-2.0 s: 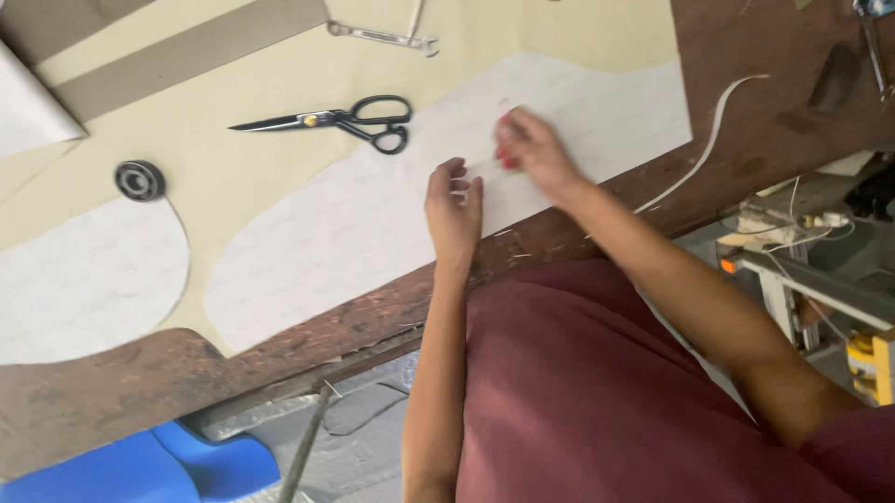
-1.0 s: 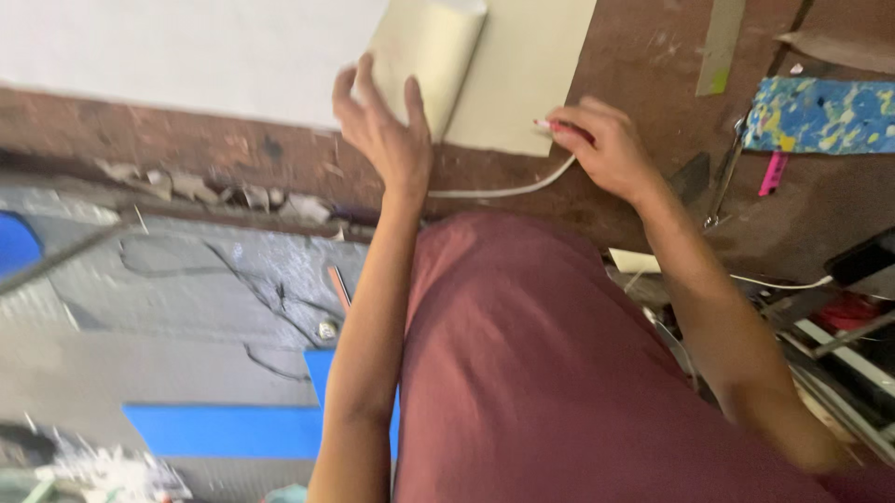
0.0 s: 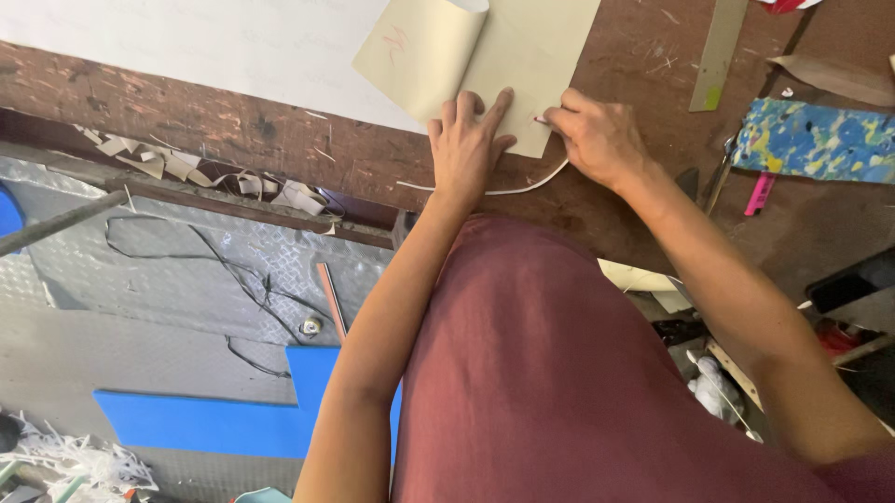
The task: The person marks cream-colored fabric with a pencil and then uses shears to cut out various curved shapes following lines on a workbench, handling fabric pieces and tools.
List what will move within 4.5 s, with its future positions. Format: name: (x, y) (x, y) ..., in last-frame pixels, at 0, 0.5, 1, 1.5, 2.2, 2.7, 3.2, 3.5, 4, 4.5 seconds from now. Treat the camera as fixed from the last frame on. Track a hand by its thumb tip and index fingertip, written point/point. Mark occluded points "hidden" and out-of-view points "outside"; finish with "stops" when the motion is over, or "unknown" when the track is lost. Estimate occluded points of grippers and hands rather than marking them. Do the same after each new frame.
red marking pencil: (545, 120) (575, 87) (591, 145) (684, 128) (276, 59) (236, 21) outside outside outside outside
long curved white and cream fabric piece: (266, 45) (264, 45) (242, 28) (124, 19) stops
left hand: (510, 144)/(507, 90) (503, 143)/(502, 93) (411, 86)/(372, 48) (526, 162)/(523, 137) (111, 76)/(97, 55) outside outside outside outside outside
right hand: (555, 129)/(544, 123) (587, 95)/(577, 92) (597, 135)/(589, 123) (686, 118)/(678, 115) (264, 71)/(266, 66) outside outside outside outside outside

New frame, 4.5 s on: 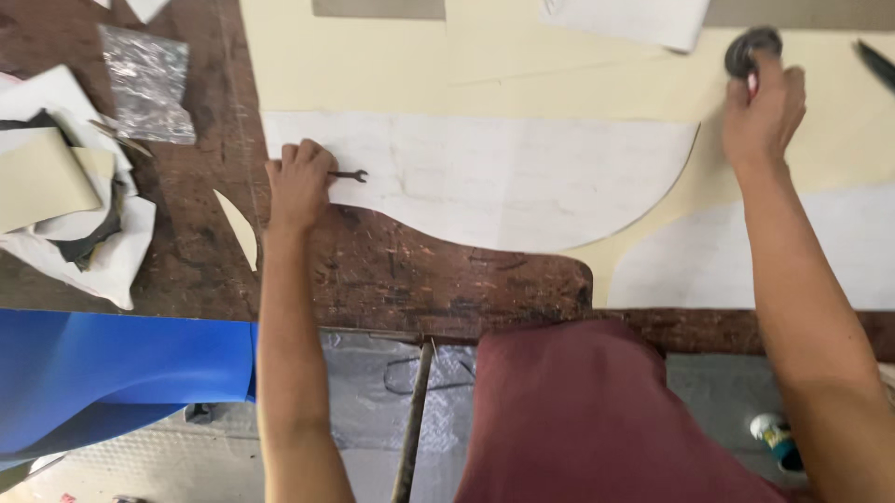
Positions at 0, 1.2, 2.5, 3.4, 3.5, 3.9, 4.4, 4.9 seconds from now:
red marking pencil: (752, 84) hidden (576, 267) (557, 289) (545, 293) (520, 297) (520, 293) (528, 297)
curved white and cream fabric piece: (482, 175) (572, 169) (477, 201) (491, 207) (491, 217) stops
round metal ball bearing: (752, 53) (527, 142) stops
small dark wrench: (337, 175) (195, 209) stops
left hand: (331, 180)/(331, 174) (517, 204)/(501, 184) (484, 270)/(454, 246) (507, 286)/(501, 262) (514, 303)/(509, 270) (507, 305)/(505, 266) stops
right hand: (733, 98)/(750, 71) (846, 82)/(874, 65) (561, 273)/(567, 245) (553, 297)/(549, 274) (543, 301)/(537, 283) (522, 300)/(517, 293) (524, 294)/(515, 289) (529, 300)/(522, 295)

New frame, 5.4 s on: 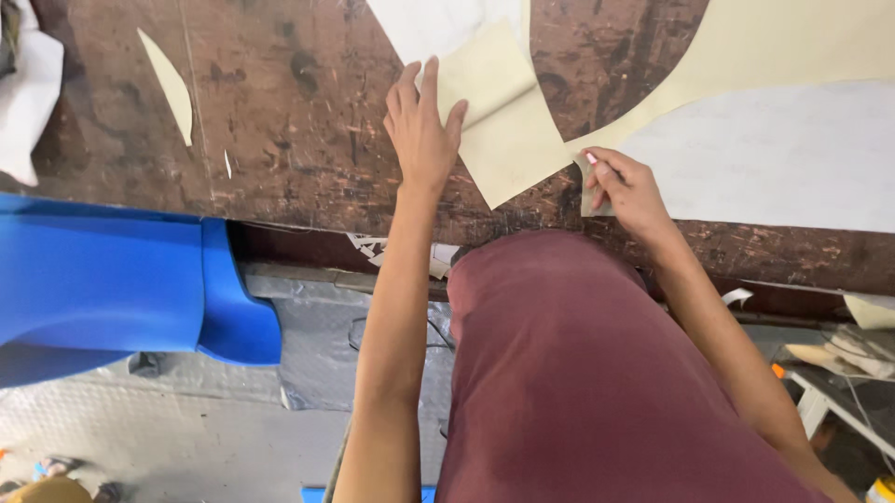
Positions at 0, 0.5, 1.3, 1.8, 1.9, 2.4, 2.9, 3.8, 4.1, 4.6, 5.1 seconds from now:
red marking pencil: (594, 163) (626, 138) (439, 177) (500, 202) hidden hidden hidden (767, 198) (834, 214) hidden hidden
long curved white and cream fabric piece: (776, 156) (776, 156) (776, 156) (776, 156) (776, 156) (776, 156) (776, 156) outside outside (893, 112) outside
curved white and cream fabric piece: (473, 77) (474, 45) (383, 36) (345, 206) (373, 238) (605, 217) (641, 191) (651, 185) (754, 209) (650, 123) outside
left hand: (459, 102)/(434, 61) (521, 196)/(519, 166) (385, 104)/(322, 55) (317, 238)/(324, 198) (359, 275)/(377, 237) (672, 164)/(696, 106) (682, 167)/(708, 102) (710, 153)/(745, 128) (770, 209)/outside (694, 188)/(792, 63) outside
right hand: (595, 164)/(580, 152) (603, 138)/(605, 132) (426, 192)/(438, 164) (478, 191)/(475, 171) (507, 220)/(510, 168) (659, 260)/(654, 234) (721, 216)/(734, 214) (745, 192)/(767, 185) (782, 222)/(810, 150) (683, 179)/(653, 88) outside

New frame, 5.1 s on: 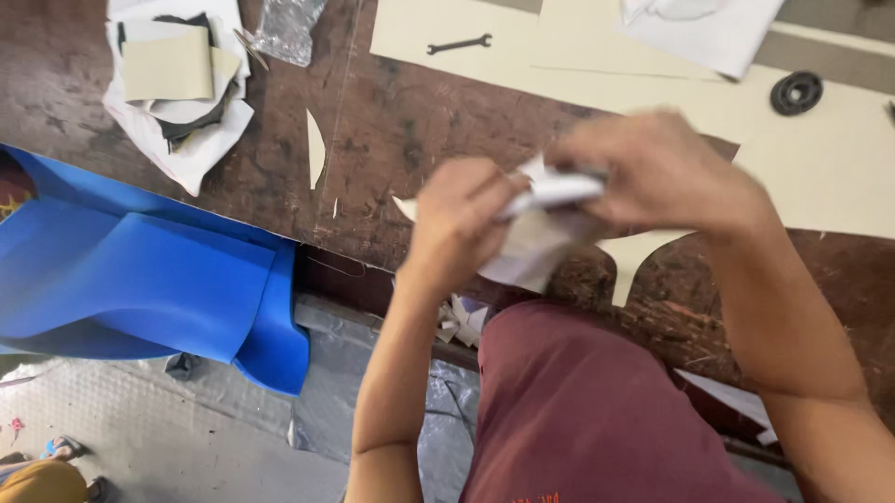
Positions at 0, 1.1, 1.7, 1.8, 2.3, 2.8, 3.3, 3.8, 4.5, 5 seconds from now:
black-handled tailor's shears: (832, 216) (832, 216) (832, 216) (832, 216) (832, 216) (832, 216) (832, 216) (832, 216) (832, 216) (854, 339)
long curved white and cream fabric piece: (531, 224) (428, 206) (462, 222) (449, 201) outside outside hidden hidden hidden hidden
curved white and cream fabric piece: (531, 210) (428, 191) (453, 212) (444, 191) outside outside hidden hidden hidden hidden
left hand: (515, 203)/(525, 184) (419, 203)/(382, 148) (419, 227)/(417, 190) (403, 210)/(411, 179) outside outside (589, 31)/outside outside/(712, 500) outside (662, 344)/(665, 329)
right hand: (577, 193)/(553, 170) (528, 207)/(534, 206) (542, 204)/(549, 201) (542, 205)/(547, 202) (523, 210)/(529, 206) (485, 204)/(493, 200) (401, 198)/(406, 198) (510, 302)/(507, 305) (771, 334)/(794, 317) (836, 358)/(851, 351)

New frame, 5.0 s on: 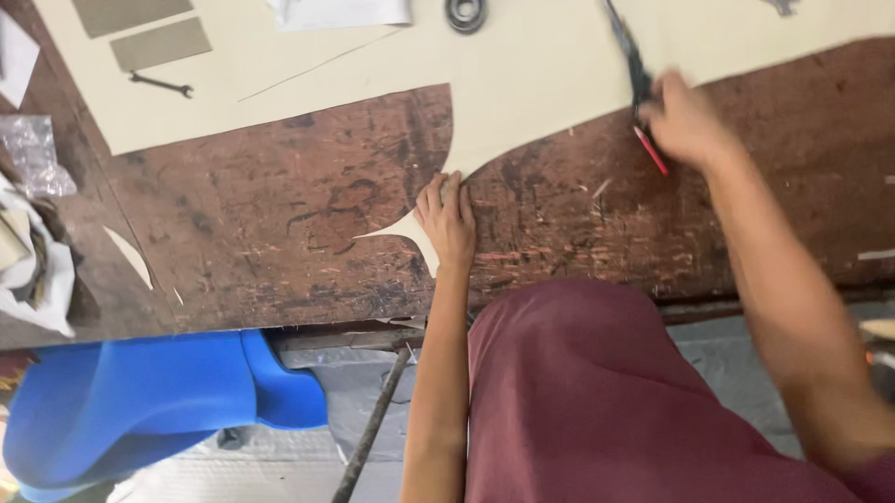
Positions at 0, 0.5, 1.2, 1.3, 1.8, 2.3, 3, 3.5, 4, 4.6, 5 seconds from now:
black-handled tailor's shears: (638, 77) (529, 244) (509, 222) (509, 219) (504, 234) (461, 259) (448, 239) (432, 254) (425, 245) (446, 220) (441, 210)
forked cream fabric offcut: (415, 228) (415, 228) (422, 229) (423, 228) (434, 210) (427, 211) (424, 207) (414, 207) (407, 213) stops
left hand: (463, 191)/(455, 175) (467, 188)/(458, 176) (465, 192)/(461, 181) (468, 190)/(463, 179) (441, 224)/(429, 210) (449, 220)/(423, 201) (454, 227)/(416, 207) (455, 230)/(409, 205) (453, 229)/(402, 207) (440, 238)/(402, 191) (442, 241)/(404, 191)
right hand: (643, 109)/(660, 92) (601, 270)/(579, 274) (556, 247)/(542, 242) (555, 242)/(541, 238) (571, 240)/(557, 239) (538, 254)/(530, 251) (549, 239)/(541, 236) (553, 250)/(537, 246) (536, 238)/(525, 232) (557, 191)/(547, 186) (554, 177)/(538, 173)

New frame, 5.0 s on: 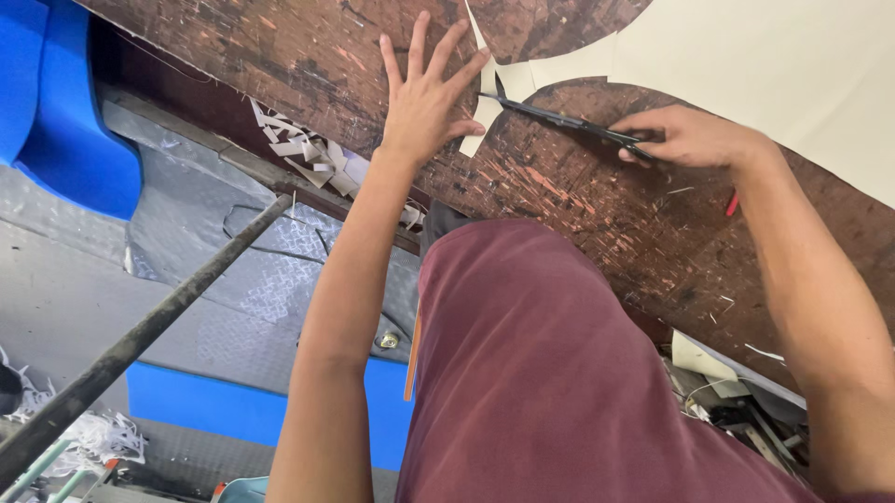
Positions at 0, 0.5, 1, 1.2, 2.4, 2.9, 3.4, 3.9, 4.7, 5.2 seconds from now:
black-handled tailor's shears: (576, 124) (584, 148) (564, 146) (564, 144) (622, 193) (511, 118) (439, 97) (367, 74) (448, 202) (662, 278)
forked cream fabric offcut: (495, 84) (498, 82) (495, 71) (497, 71) (396, 146) hidden hidden hidden hidden hidden
small crescent-shaped cream fabric scrap: outside outside outside outside outside outside outside outside (281, 5) (293, 41)
left hand: (480, 139)/(489, 54) (484, 132)/(478, 45) (498, 113)/(498, 50) (501, 114)/(502, 51) (421, 206)/(430, 181) (269, 91)/(259, 70) outside (310, 19)/outside (269, 93)/(272, 66) (439, 139)/(433, 95)
right hand: (630, 155)/(609, 137) (612, 193)/(595, 181) (577, 195)/(553, 185) (568, 192)/(555, 181) (621, 251)/(601, 235) (536, 167)/(515, 161) (448, 144)/(439, 135) (388, 136)/(377, 130) (442, 253)/(435, 231) (645, 325)/(633, 308)

